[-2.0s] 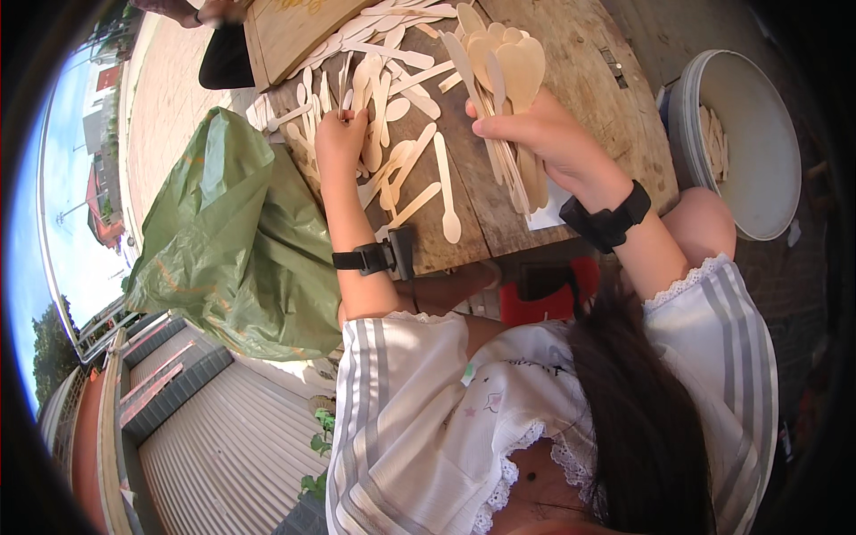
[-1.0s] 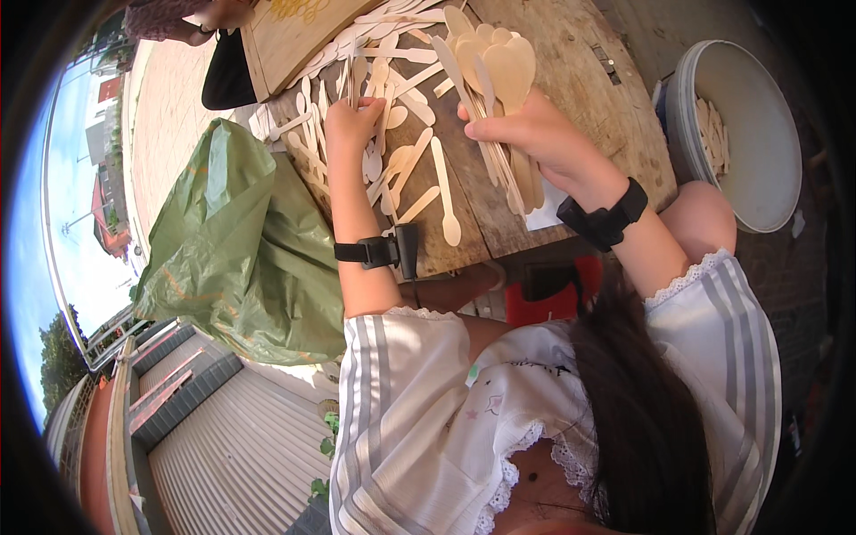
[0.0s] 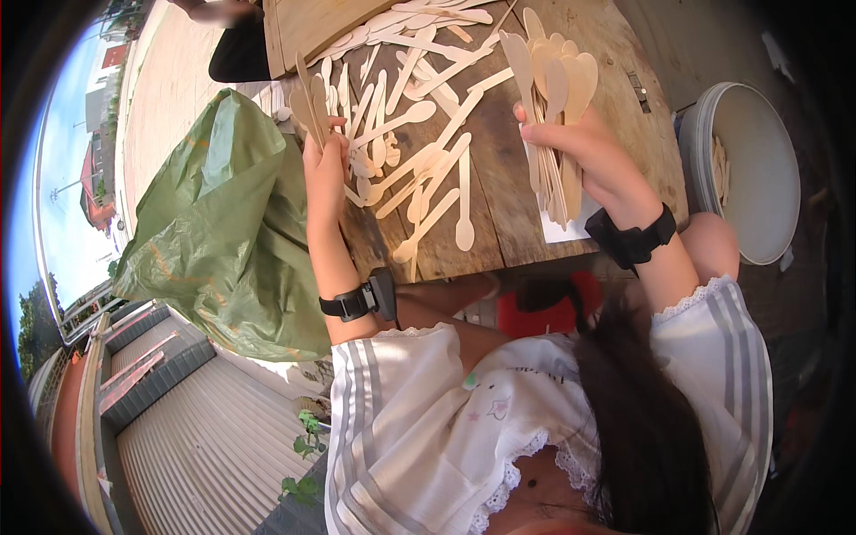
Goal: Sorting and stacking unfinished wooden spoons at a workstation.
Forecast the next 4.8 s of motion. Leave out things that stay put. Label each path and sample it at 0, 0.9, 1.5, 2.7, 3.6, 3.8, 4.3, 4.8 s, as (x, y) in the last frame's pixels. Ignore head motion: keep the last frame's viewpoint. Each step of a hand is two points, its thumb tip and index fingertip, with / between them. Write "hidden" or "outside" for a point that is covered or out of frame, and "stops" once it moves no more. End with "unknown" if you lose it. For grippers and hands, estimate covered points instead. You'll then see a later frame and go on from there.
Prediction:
small bunch of wooden spoons: (312, 110) (263, 138) (301, 110) (298, 90) (310, 93) (303, 106) (293, 110) (325, 119)
left hand: (336, 136)/(337, 122) (280, 130)/(290, 129) (315, 126)/(316, 134) (321, 96)/(304, 119) (324, 112)/(314, 120) (325, 126)/(312, 135) (309, 136)/(312, 137) (340, 141)/(328, 151)
right hand: (524, 130)/(515, 100) (534, 137)/(530, 109) (530, 134)/(529, 103) (521, 141)/(514, 110) (519, 139)/(512, 101) (514, 142)/(504, 103) stops

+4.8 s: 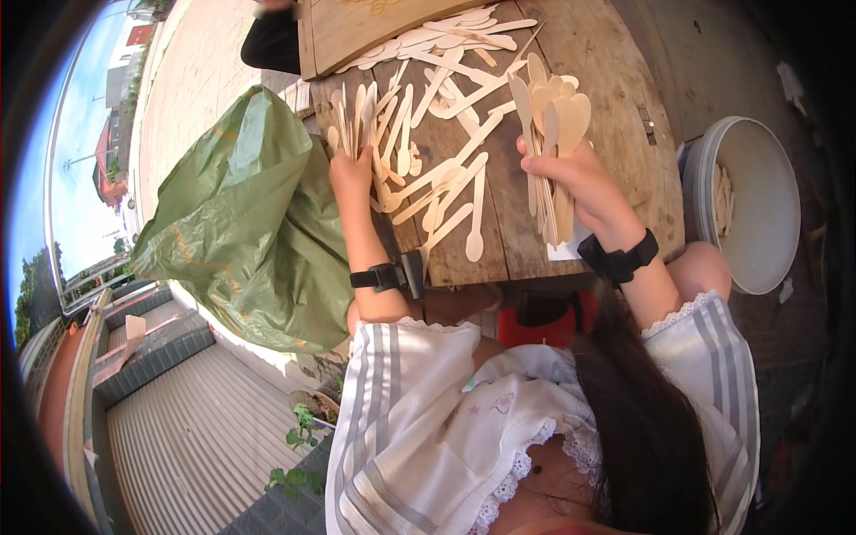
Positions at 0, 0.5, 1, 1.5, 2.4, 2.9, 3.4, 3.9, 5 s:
large bundle of wooden spoons: (552, 140) (552, 140) (555, 136) (559, 208) (585, 151) (550, 85) (500, 6) (534, 64) outside
small bunch of wooden spoons: (353, 123) (348, 126) (358, 118) (461, 179) hidden hidden hidden hidden hidden
left hand: (366, 146)/(353, 154) (362, 146)/(350, 149) (374, 147)/(381, 155) (488, 212)/(496, 219) (538, 174)/(525, 169) (540, 134)/(547, 128) (502, 66)/(516, 54) (462, 101)/(501, 68) (419, 210)/(466, 173)
right hand: (528, 161)/(523, 132) (526, 160)/(522, 130) (518, 166)/(518, 126) (496, 215)/(498, 139) (527, 163)/(546, 105) (515, 98)/(521, 62) (475, 19)/outside (493, 83)/(508, 38) outside

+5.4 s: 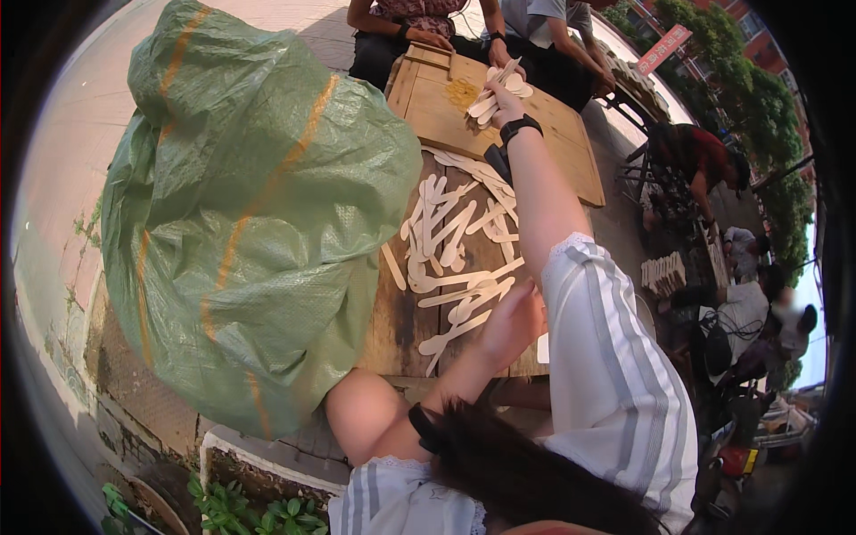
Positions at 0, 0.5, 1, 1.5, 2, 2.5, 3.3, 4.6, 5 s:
large bundle of wooden spoons: (495, 96) (503, 112) (492, 108) (535, 117) stops
green woven sack: (254, 221) (254, 221) (254, 221) (254, 221) (240, 250) (255, 297) (260, 285) stops
loose handful of wooden spoons: hidden hidden hidden hidden hidden hidden (292, 289) (195, 150) (559, 146)
left hand: (528, 277)/(559, 267) (541, 301)/(575, 290) (548, 317)/(567, 283) (508, 284)/(517, 249) (429, 376)/(414, 366) (191, 368)/(157, 324) (305, 321)/(281, 294) (174, 169)/(174, 166) (502, 145)/(492, 138)
right hand: (475, 81)/(480, 83) (484, 104)/(489, 104) (473, 95)/(476, 93) (480, 74)/(473, 83) (313, 310)/(302, 308) (332, 396)/(306, 380) (320, 292)/(271, 274) (318, 58)/(299, 43) (578, 157)/(574, 146)

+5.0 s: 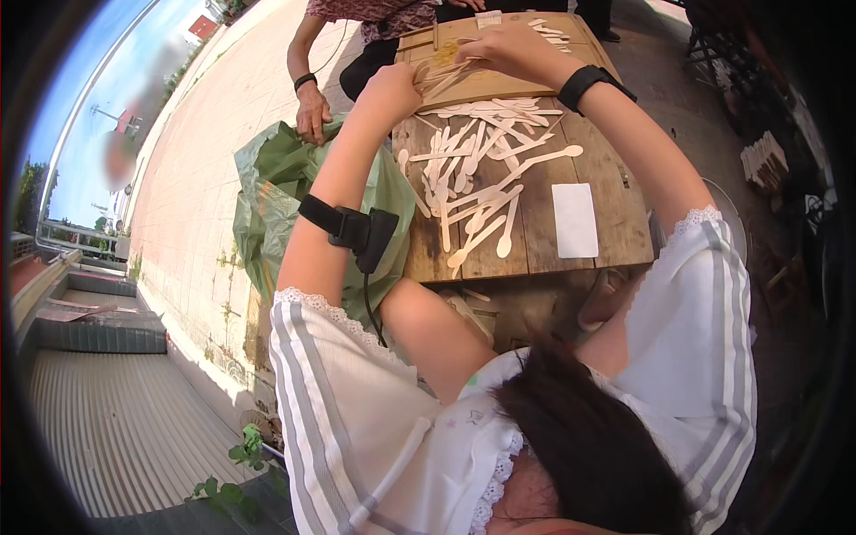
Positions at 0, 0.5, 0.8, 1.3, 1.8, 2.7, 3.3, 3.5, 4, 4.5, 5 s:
green woven sack: (314, 214) (314, 214) (324, 224) (314, 263) (310, 263) (359, 232) (361, 232) (343, 244) (320, 222) stops
loose handful of wooden spoons: (441, 70) (516, 136) (464, 143) hidden hidden hidden hidden hidden hidden hidden hidden
thick handful of wooden spoons: hidden hidden hidden hidden (347, 262) hidden hidden hidden (356, 156) (521, 138) (504, 172)
left hand: (416, 91)/(413, 89) (490, 162)/(490, 128) (315, 241)/(299, 265) (323, 350)/(303, 367) (313, 366)/(307, 364) (511, 304)/(512, 294) (492, 284)/(497, 272) (471, 277)/(474, 265) (383, 264)/(374, 256) (328, 245)/(311, 229) (339, 253)/(309, 242)
right hand: (473, 64)/(466, 58) (557, 163)/(534, 136) (462, 134)/(436, 119) (319, 277)/(321, 252) (327, 264)/(324, 259) (324, 286)/(321, 271) (320, 217)/(320, 210) (313, 171)/(313, 168) (376, 111)/(383, 109) (533, 103)/(536, 106) (521, 128)/(524, 129)

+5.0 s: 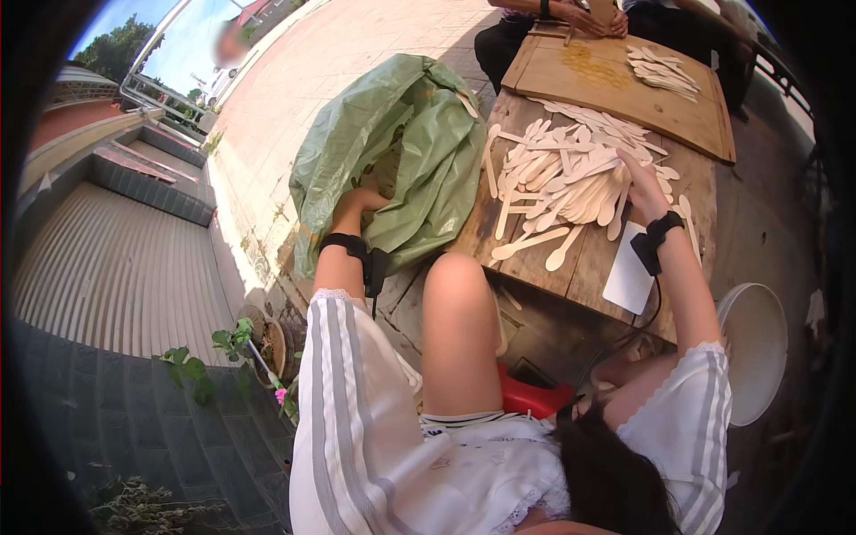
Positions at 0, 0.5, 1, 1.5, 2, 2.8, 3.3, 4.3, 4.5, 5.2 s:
handful of wooden spoons: hidden hidden hidden hidden hidden (368, 122) (468, 105) (580, 168) stops
left hand: (391, 197)/(368, 176) (395, 167)/(375, 170) (369, 162)/(351, 169) (379, 155)/(366, 156) (355, 185)/(352, 182) (375, 128)/(374, 119) (473, 125)/(494, 112) (351, 161)/(347, 159) (338, 194)/(327, 192) (376, 157)/(368, 138)
right hand: (615, 150)/(618, 154) (649, 226)/(650, 202) (607, 278)/(602, 264) (594, 286)/(588, 281) (549, 299)/(543, 294) (526, 292)/(523, 292) (521, 298)/(516, 300) (496, 362)/(497, 363) (490, 366)/(492, 365) (489, 350)/(488, 348)

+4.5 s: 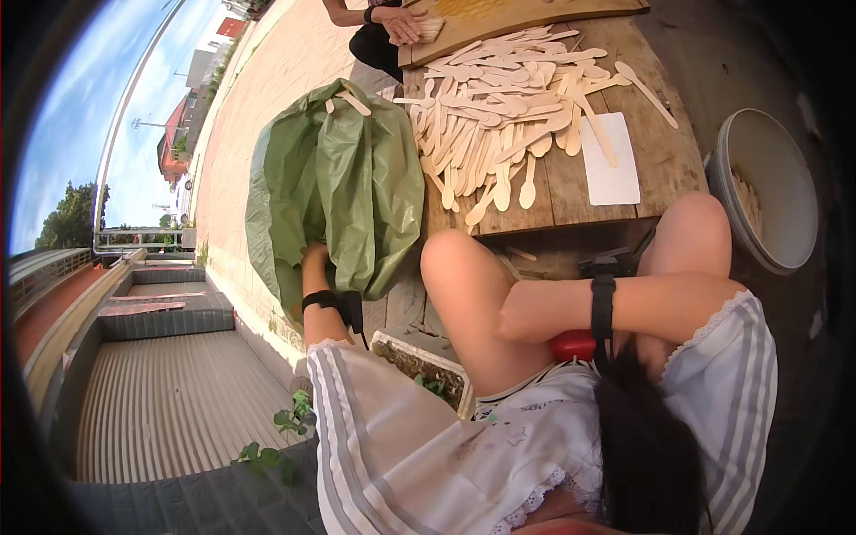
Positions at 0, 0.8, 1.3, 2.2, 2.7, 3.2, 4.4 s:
a few wooden spoons: hidden hidden hidden hidden (291, 148) (280, 140) (515, 93)
single wooden spoon: hidden hidden hidden hidden (476, 108) (476, 108) (447, 98)
left hand: (329, 234)/(320, 237) (342, 186)/(326, 173) (352, 217)/(337, 204) (320, 198)/(302, 186) (306, 167)/(297, 155) (299, 170)/(290, 162) (441, 101)/(421, 98)
right hand: (521, 325)/(523, 324) (514, 310)/(513, 309) (511, 309)/(513, 305) (514, 309)/(515, 304) (515, 316)/(515, 313) (514, 320)/(516, 316) (513, 296)/(515, 294)

